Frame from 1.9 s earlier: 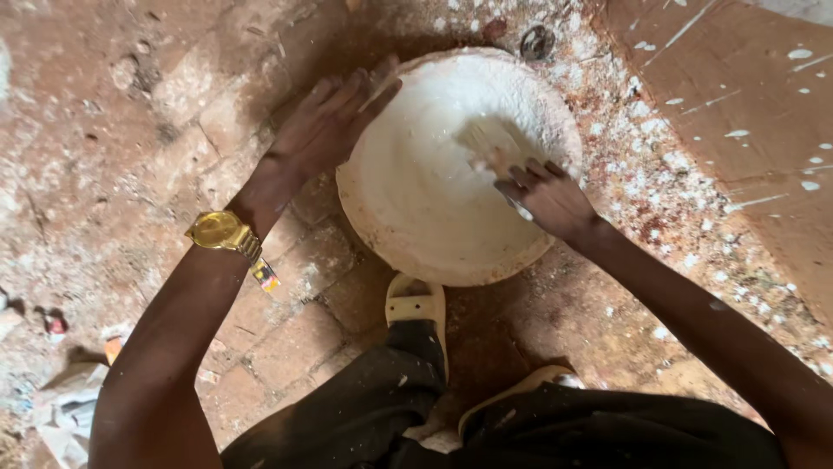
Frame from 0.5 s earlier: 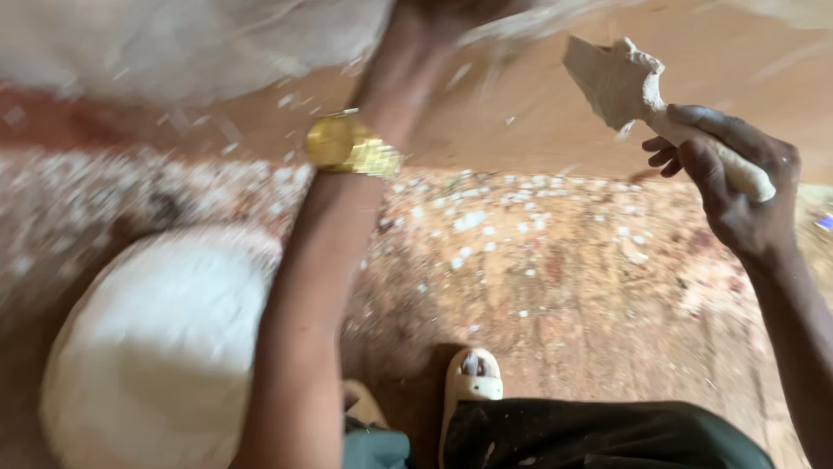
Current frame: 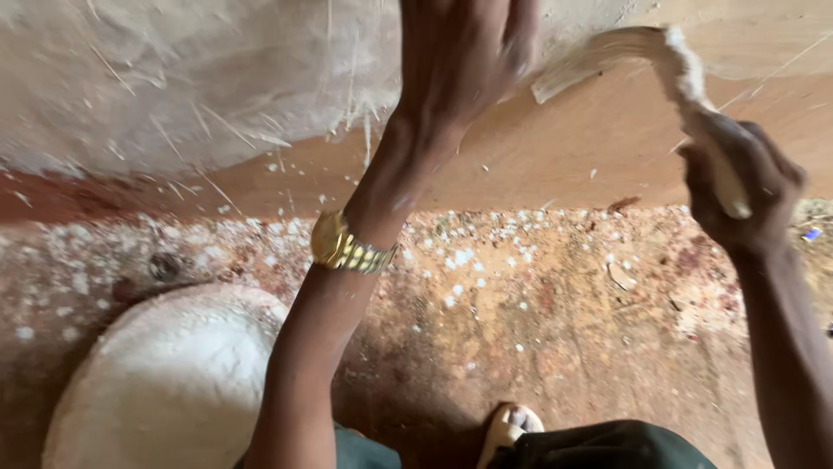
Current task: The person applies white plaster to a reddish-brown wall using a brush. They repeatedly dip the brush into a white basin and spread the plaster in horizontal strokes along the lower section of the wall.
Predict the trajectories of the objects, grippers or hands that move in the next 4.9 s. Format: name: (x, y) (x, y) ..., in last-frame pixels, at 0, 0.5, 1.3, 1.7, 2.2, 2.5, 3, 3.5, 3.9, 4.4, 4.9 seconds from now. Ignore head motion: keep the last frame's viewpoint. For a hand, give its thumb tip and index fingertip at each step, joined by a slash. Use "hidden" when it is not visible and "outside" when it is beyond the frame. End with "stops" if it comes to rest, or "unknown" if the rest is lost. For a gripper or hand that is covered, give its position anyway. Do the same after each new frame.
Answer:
plaster-coated paintbrush: (685, 85) (751, 74) (539, 134) (749, 97) (504, 150) (598, 108) (635, 77) (671, 60) (621, 52) (627, 67) (469, 72)
left hand: (530, 27)/(538, 3) (549, 35)/(552, 28) (490, 48)/(512, 47) (526, 52)/(572, 38) (510, 50)/(555, 27) (499, 38)/(547, 6) (540, 15)/outside outside outside outside outside
right hand: (689, 148)/(699, 125) (720, 152)/(716, 142) (553, 199)/(540, 191) (715, 161)/(711, 156) (530, 208)/(516, 199) (595, 181)/(591, 174) (600, 159)/(600, 157) (643, 145)/(630, 135) (579, 146)/(575, 142) (600, 147)/(599, 144) (477, 169)/(472, 152)

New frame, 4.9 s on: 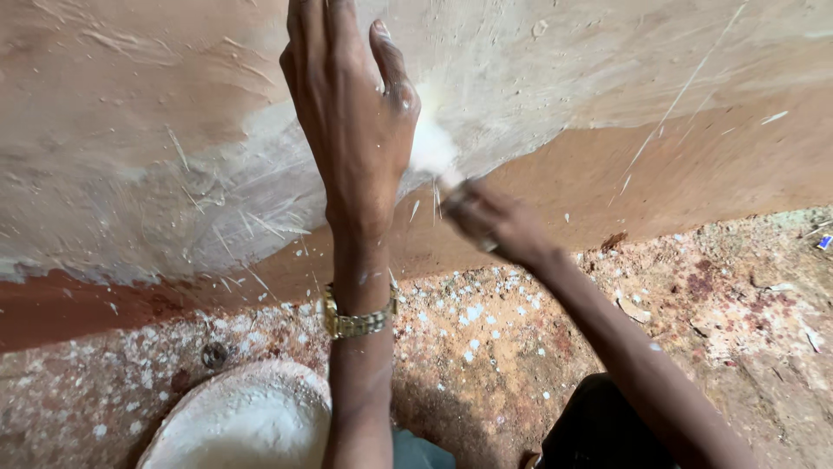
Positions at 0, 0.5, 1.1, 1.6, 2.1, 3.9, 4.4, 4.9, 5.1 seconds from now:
plaster-coated paintbrush: (435, 154) (474, 123) (344, 193) outside (337, 154) (284, 369) (358, 262) (491, 68) (373, 162)
left hand: (375, 24)/outside (354, 11)/outside (227, 75)/(253, 43) (202, 55)/(226, 21) (207, 65)/(209, 11) outside unknown
right hand: (456, 221)/(448, 208) (510, 181)/(495, 168) (394, 232)/(375, 219) (486, 79)/(483, 58) (375, 197)/(359, 185) (301, 336)/(295, 344) (444, 170)/(442, 187) (504, 143)/(506, 130) (406, 215)/(401, 209)

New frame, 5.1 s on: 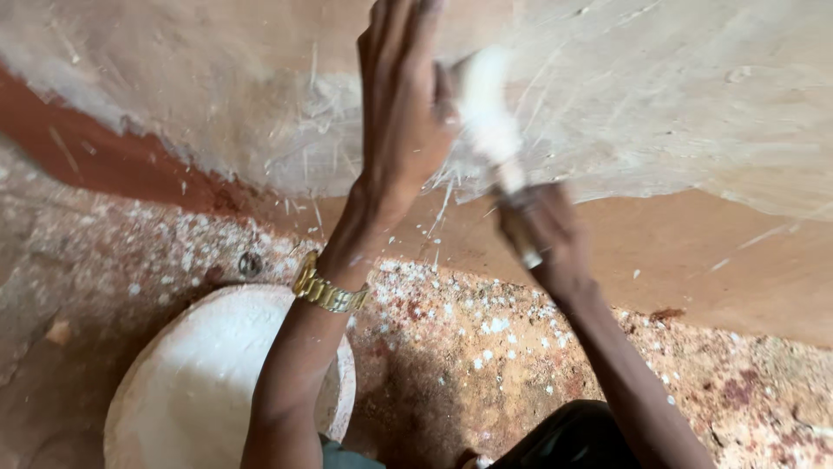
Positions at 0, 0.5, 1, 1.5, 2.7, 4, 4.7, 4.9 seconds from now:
plaster-coated paintbrush: (495, 137) (742, 113) (456, 154) (698, 118) (445, 143) (511, 133) (425, 194) (495, 127)
left hand: (418, 56)/outside (430, 60)/outside (399, 67)/(424, 1) (402, 84)/(431, 15) (411, 73)/outside (443, 60)/(455, 30) (447, 56)/(463, 31) (441, 62)/(461, 36)
right hand: (504, 206)/(503, 198) (691, 179)/(694, 175) (482, 220)/(482, 210) (637, 193)/(644, 185) (455, 210)/(449, 190) (511, 204)/(513, 193) (434, 231)/(427, 211) (503, 211)/(501, 204)

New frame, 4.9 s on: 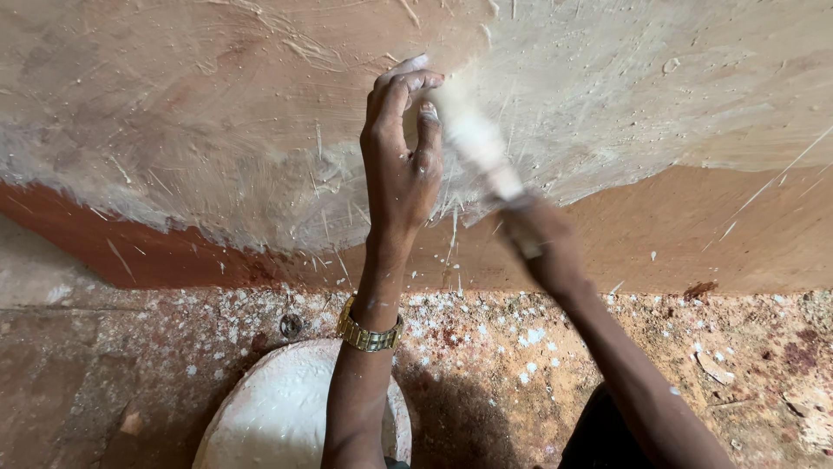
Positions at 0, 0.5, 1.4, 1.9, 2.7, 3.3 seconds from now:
plaster-coated paintbrush: (483, 150) (445, 167) (522, 175) (749, 125) (592, 162) (454, 250)
left hand: (424, 109)/(435, 85) (420, 107)/(426, 84) (491, 115)/(487, 113) (508, 138)/(517, 103) (511, 142)/(525, 113) (399, 209)/(400, 197)
right hand: (509, 221)/(505, 215) (462, 229)/(452, 216) (539, 236)/(537, 229) (699, 190)/(702, 179) (595, 216)/(595, 209) (490, 293)/(486, 285)

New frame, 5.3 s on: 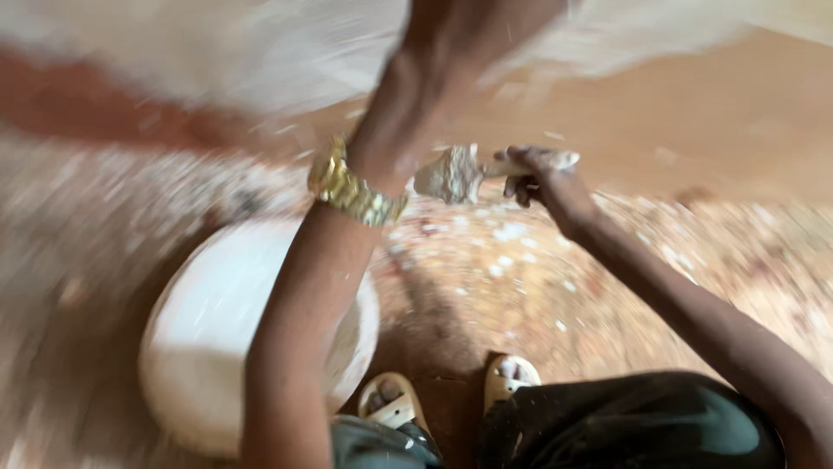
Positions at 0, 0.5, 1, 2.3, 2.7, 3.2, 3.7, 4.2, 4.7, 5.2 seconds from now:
plaster-coated paintbrush: (475, 172) outside outside (756, 0) outside outside (536, 93) outside (612, 8) (743, 19)
right hand: (523, 152)/(505, 161) outside outside (719, 85)/(720, 75) (823, 90)/(810, 80) (719, 94)/(710, 76) (527, 100)/(544, 67) outside (616, 82)/(613, 67) (710, 92)/(706, 72)

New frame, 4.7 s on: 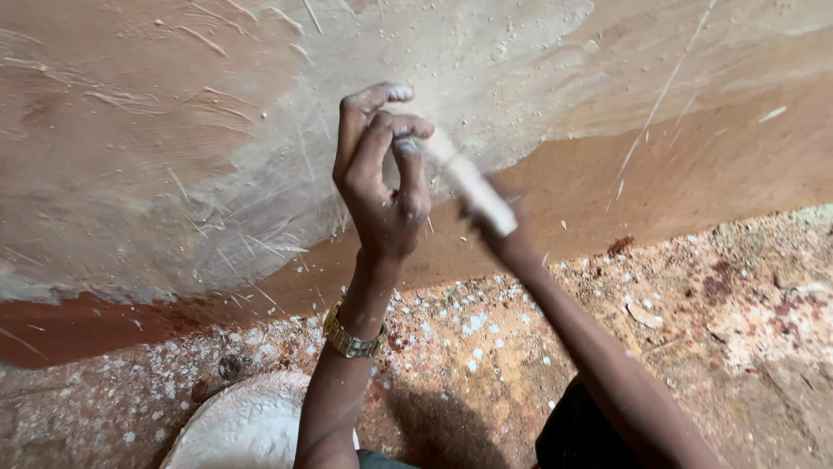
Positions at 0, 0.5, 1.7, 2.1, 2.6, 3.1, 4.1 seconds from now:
plaster-coated paintbrush: (449, 159) (535, 143) (461, 199) (595, 145) (520, 199) (604, 162) (574, 171)
left hand: (400, 134)/(420, 129) (403, 127)/(418, 93) (455, 132)/(459, 116) (460, 167)/(464, 125) (469, 210)/(497, 149) (470, 215)/(506, 155) (481, 212)/(500, 151)
right hand: (474, 202)/(469, 192) (539, 191)/(533, 177) (471, 237)/(477, 225) (598, 185)/(599, 179) (528, 230)/(526, 221) (611, 188)/(609, 185) (589, 199)/(585, 200)

